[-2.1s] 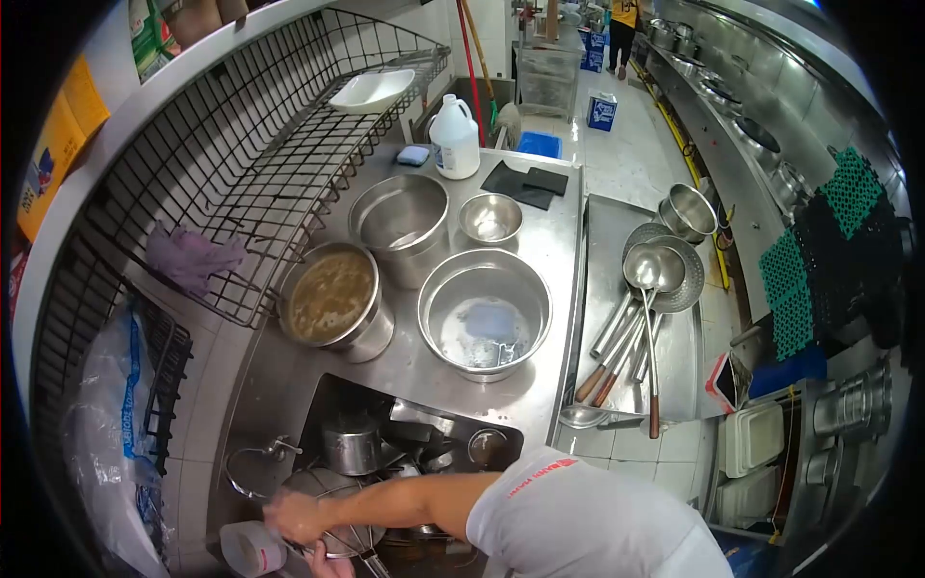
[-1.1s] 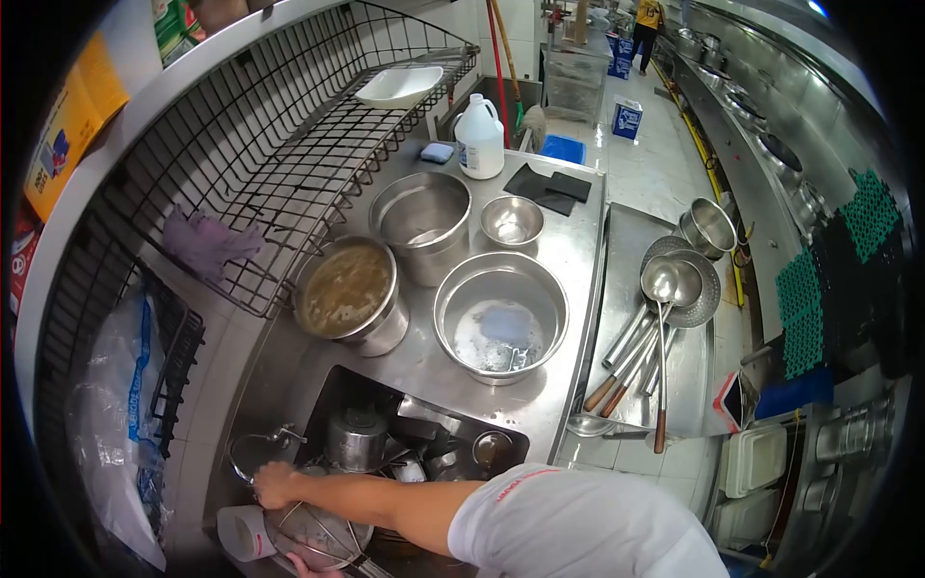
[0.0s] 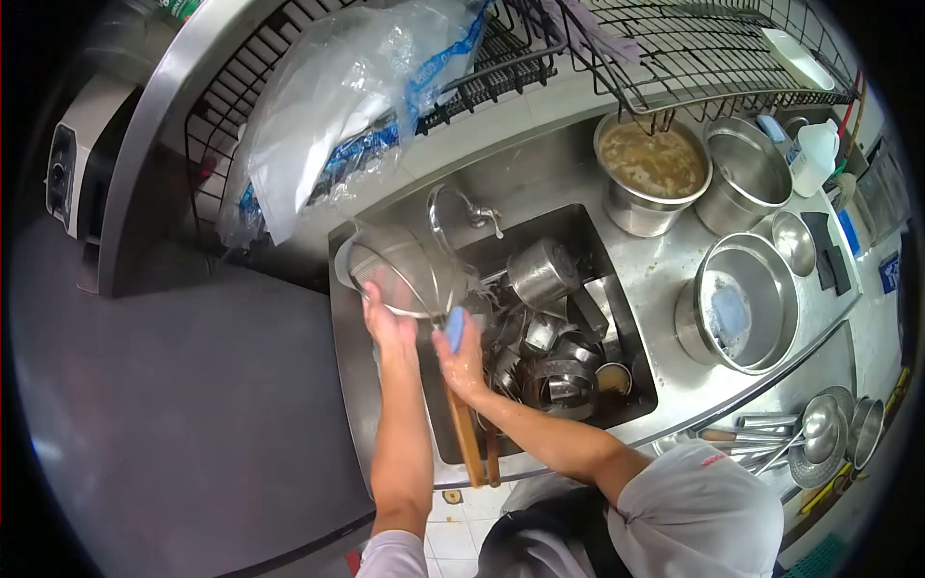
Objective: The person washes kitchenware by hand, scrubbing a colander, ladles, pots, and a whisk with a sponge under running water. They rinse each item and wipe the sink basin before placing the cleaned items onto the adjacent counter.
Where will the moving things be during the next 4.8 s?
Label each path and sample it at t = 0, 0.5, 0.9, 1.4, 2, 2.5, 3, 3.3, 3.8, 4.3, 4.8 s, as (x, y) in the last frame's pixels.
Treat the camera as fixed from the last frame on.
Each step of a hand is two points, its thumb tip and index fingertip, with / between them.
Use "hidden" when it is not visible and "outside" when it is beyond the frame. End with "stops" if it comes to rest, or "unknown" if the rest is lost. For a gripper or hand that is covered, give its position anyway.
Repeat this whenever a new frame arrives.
mesh strainer with wooden handle: (409, 275) (336, 268) (307, 269) (353, 286) (354, 263) (332, 272) (439, 302) (416, 320) (414, 320) (408, 277) (427, 320)
blue sponge with green scouring side: (455, 328) (403, 331) (495, 372) (697, 303) (736, 319) stops
left hand: (367, 282)/(373, 270) (290, 294)/(298, 277) (270, 316)/(274, 289) (329, 326)/(343, 296) (354, 307)/(360, 272) (324, 316)/(337, 281) (427, 306)/(450, 296) (402, 278)/(436, 268) (427, 322)/(444, 311) (449, 282)/(467, 269) (449, 300)/(465, 285)
right hand: (437, 334)/(467, 309) (414, 357)/(394, 318) (482, 408)/(470, 384) (649, 363)/(699, 338) (461, 277)/(463, 250) (512, 314)/(515, 295) (566, 415)/(570, 396) (589, 391)/(582, 360) (565, 318)/(563, 291) (558, 386)/(565, 366) (592, 422)/(596, 408)

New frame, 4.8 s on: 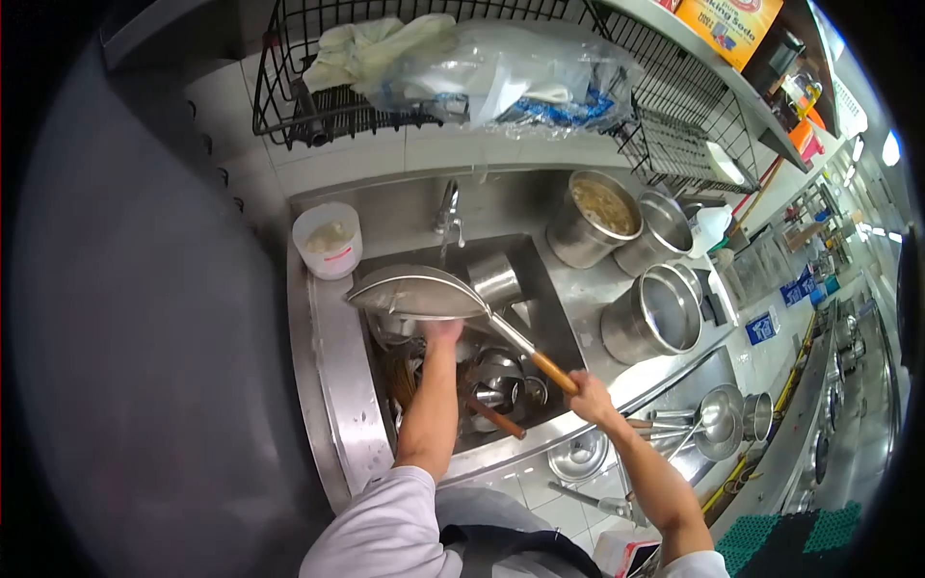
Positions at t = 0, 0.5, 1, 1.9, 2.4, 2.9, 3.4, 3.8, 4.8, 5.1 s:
mesh strainer with wooden handle: (419, 296) (452, 332) (769, 495) (730, 460) (729, 443) (728, 421) (733, 412) stops
blue sponge with green scouring side: (653, 325) (653, 325) (653, 325) (653, 325) (653, 325) (653, 325) (653, 325) (624, 312) (497, 259) (468, 231)
long wok spatula with wooden handle: (471, 400) (471, 400) (471, 400) (471, 400) (471, 400) (471, 400) (471, 400) (478, 385) (442, 316) (453, 310)
bunch of steel ladles and skimmer: (694, 425) (694, 425) (694, 425) (690, 418) (681, 404) (698, 412) stops
left hand: (420, 289)/(438, 277) (451, 331)/(463, 333) (527, 324)/(521, 317) (676, 456)/(696, 414) (672, 440)/(681, 408) (697, 433)/(704, 411) (481, 383)/(479, 375) (483, 369)/(471, 374) (440, 269)/(442, 287) (444, 253)/(452, 274)
right hand: (570, 394)/(570, 383) (619, 421)/(620, 410) outside/(679, 576) (673, 486)/(672, 487) (678, 472)/(675, 473) (666, 468)/(670, 464) (666, 326)/(662, 309) (639, 337)/(635, 323) (504, 258)/(493, 246) (455, 228)/(463, 214)

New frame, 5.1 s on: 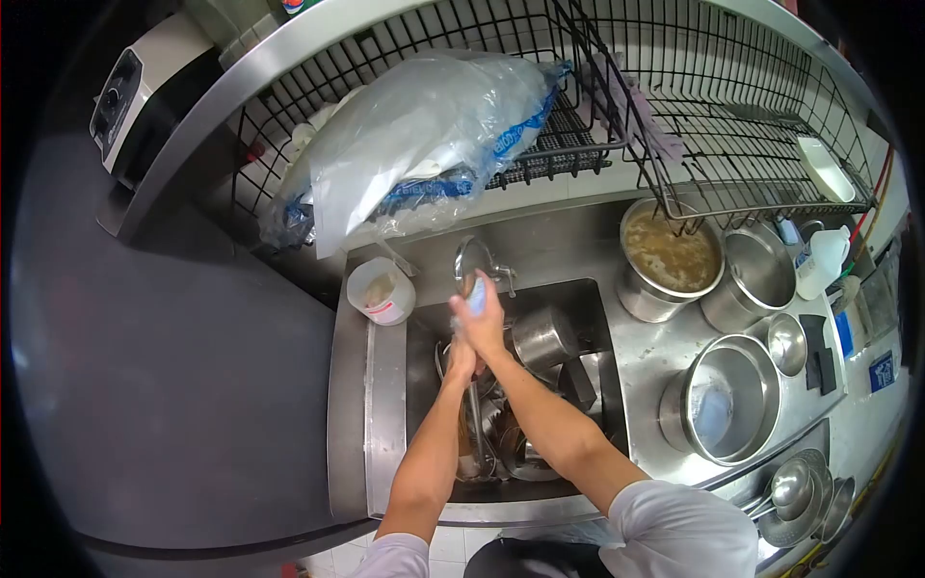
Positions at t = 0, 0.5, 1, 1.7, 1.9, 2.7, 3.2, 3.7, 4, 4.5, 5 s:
blue sponge with green scouring side: (476, 298) (483, 334) (478, 433) (476, 413) (474, 419) (488, 392) (497, 366) (481, 380) (479, 373) (664, 371) (715, 419)
long wok spatula with wooden handle: (471, 373) (475, 367) (430, 388) (408, 401) (375, 392) (357, 412) (361, 435) (351, 413) (369, 428) (428, 350) (475, 383)
left hand: (463, 316)/(482, 333) (442, 321)/(475, 325) (372, 304)/(387, 331) (341, 340)/(366, 376) (295, 335)/(329, 372) (260, 406)/(306, 422) (289, 430)/(329, 447) (264, 390)/(306, 416) (291, 412)/(324, 442) (416, 294)/(424, 325) (486, 353)/(470, 351)
right hand: (457, 296)/(477, 276) (466, 335)/(483, 330) (469, 445)/(477, 432) (479, 423)/(480, 398) (474, 436)/(464, 404) (479, 389)/(489, 390) (488, 360)/(496, 362) (487, 372)/(498, 362) (487, 358)/(472, 355) (649, 394)/(672, 369) (482, 308)/(514, 271)

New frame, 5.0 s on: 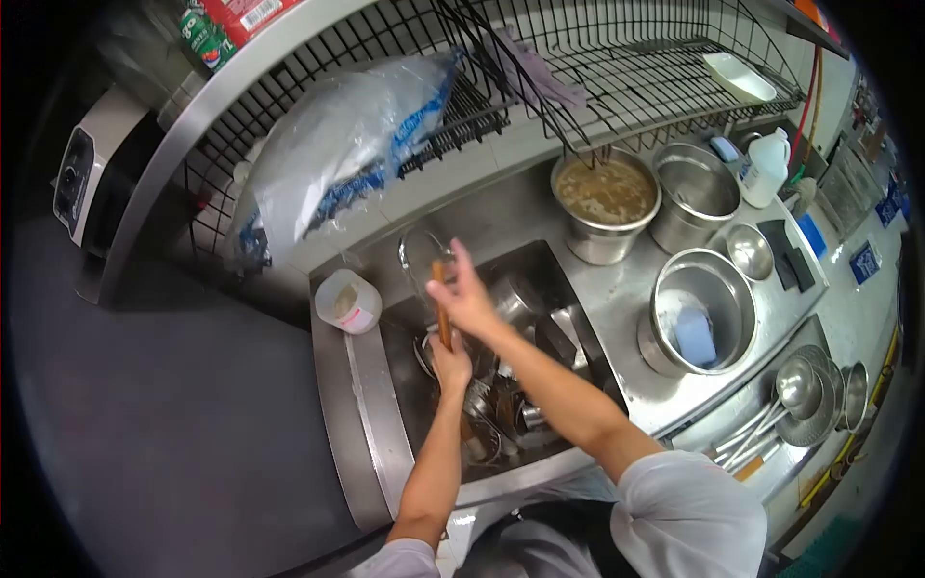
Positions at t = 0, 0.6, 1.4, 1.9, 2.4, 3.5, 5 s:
long wok spatula with wooden handle: (452, 361) (444, 309) (508, 368) (590, 436) (517, 398) (713, 566) (775, 438)
left hand: (454, 330)/(441, 333) (463, 298)/(459, 304) (449, 316)/(459, 317) (481, 338)/(485, 330) (439, 320)/(442, 319) (436, 332)/(441, 341) (493, 368)/(489, 366)
right hand: (437, 287)/(458, 245) (433, 234)/(441, 248) (536, 452)/(535, 446) (684, 493)/(667, 505) (607, 458)/(590, 459) unknown

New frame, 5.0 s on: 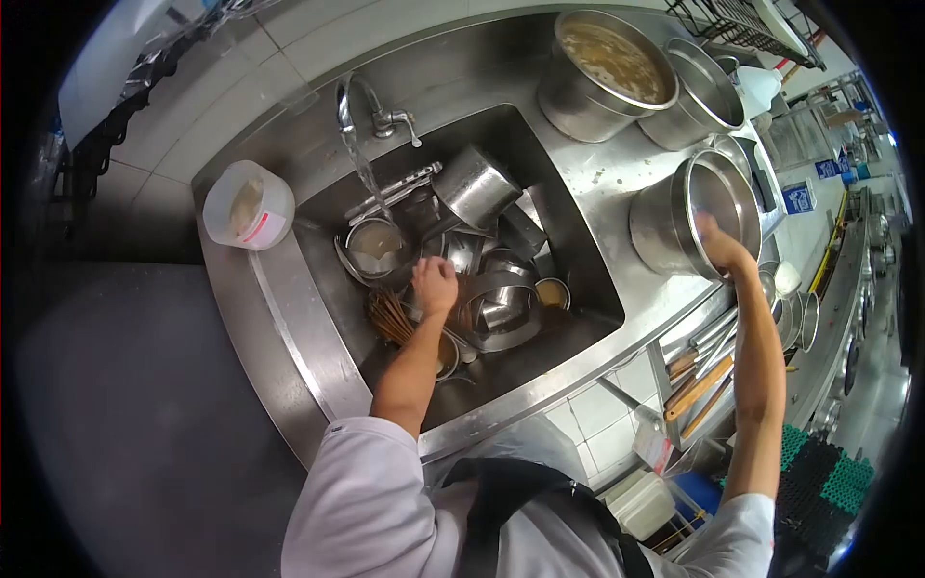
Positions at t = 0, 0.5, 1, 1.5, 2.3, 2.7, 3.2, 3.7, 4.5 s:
blue sponge with green scouring side: hidden hidden (685, 229) (747, 174) (372, 272) (378, 302) (393, 204) (414, 298) (393, 249)
perforated steel skimmer with metal handle: (426, 231) (428, 230) (414, 240) (406, 246) (357, 302) (388, 252) (395, 348) (428, 320) (402, 308)
left hand: (449, 265)/(443, 263) (467, 233)/(448, 214) (383, 207)/(380, 214) (272, 239)/(296, 254) (226, 418)/(265, 405) (252, 401)/(292, 390) (230, 355)/(254, 364) (237, 353)/(267, 368) (377, 344)/(355, 316)
right hand: (693, 236)/(691, 213) (676, 237)/(679, 242) (679, 229)/(674, 201) (752, 201)/(741, 154) (367, 279)/(366, 252) (410, 272)/(382, 268) (389, 210)/(388, 204) (404, 320)/(392, 293) (412, 310)/(386, 278)

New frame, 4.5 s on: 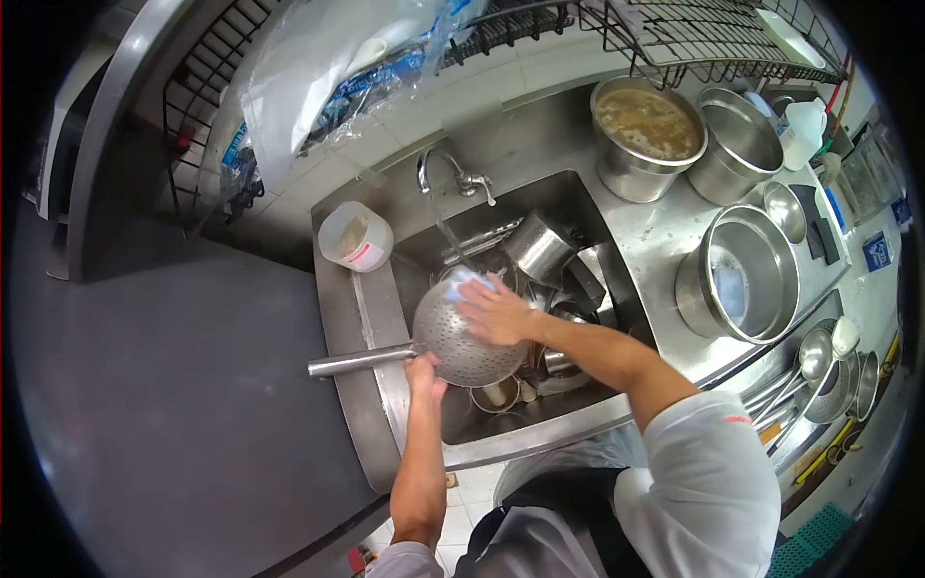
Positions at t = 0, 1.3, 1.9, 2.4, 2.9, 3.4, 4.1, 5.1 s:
blue sponge with green scouring side: (465, 286) (428, 216) (708, 228) (739, 263) stops
perforated steel skimmer with metal handle: (462, 332) (479, 368) (490, 308) (480, 280) (412, 262) (480, 297) (495, 318) (842, 448)
left hand: (437, 356)/(425, 332) (479, 280)/(480, 292) (479, 218)/(471, 238) (396, 233)/(412, 246) (344, 352)/(367, 347) (387, 269)/(393, 277) (414, 238)/(415, 255) (754, 455)/(770, 415)
right hand: (469, 334)/(452, 305) (417, 233)/(421, 211) (717, 256)/(741, 240) (511, 286)/(505, 252) (447, 211)/(436, 229) (487, 240)/(464, 237) (516, 298)/(512, 263) (771, 516)/(783, 514)

